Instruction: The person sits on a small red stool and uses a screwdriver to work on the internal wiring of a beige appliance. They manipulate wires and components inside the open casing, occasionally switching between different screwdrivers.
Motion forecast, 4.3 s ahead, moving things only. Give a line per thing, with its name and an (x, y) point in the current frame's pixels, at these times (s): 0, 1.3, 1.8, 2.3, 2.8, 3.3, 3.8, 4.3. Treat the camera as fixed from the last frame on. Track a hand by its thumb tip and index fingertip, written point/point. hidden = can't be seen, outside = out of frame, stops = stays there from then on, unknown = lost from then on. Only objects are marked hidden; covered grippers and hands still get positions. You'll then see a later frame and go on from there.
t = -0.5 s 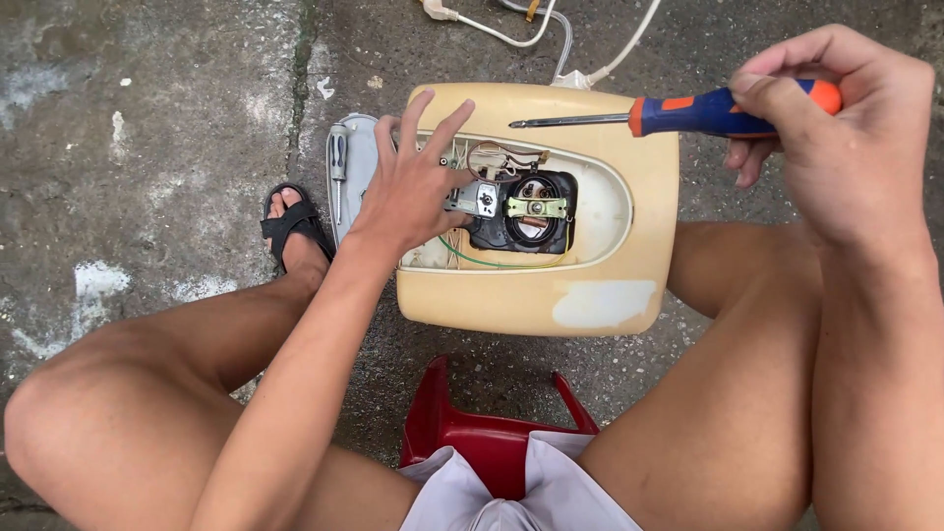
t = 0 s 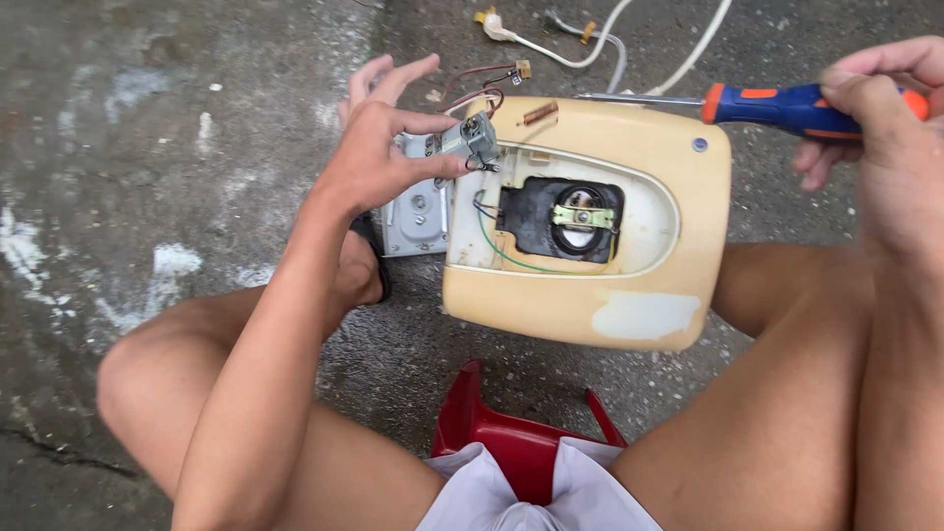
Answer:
blue and orange screwdriver: (752, 106) hidden hidden (740, 142) (553, 134) (537, 135) (499, 137) (482, 132)
metal thermostat assembly with wires: (472, 136) (402, 147) (422, 164) stops
left hand: (467, 172)/(462, 131) (416, 154)/(395, 156) (436, 175)/(417, 170) (399, 141)/(391, 124) (484, 181)/(481, 177) (487, 176)/(487, 171) stops

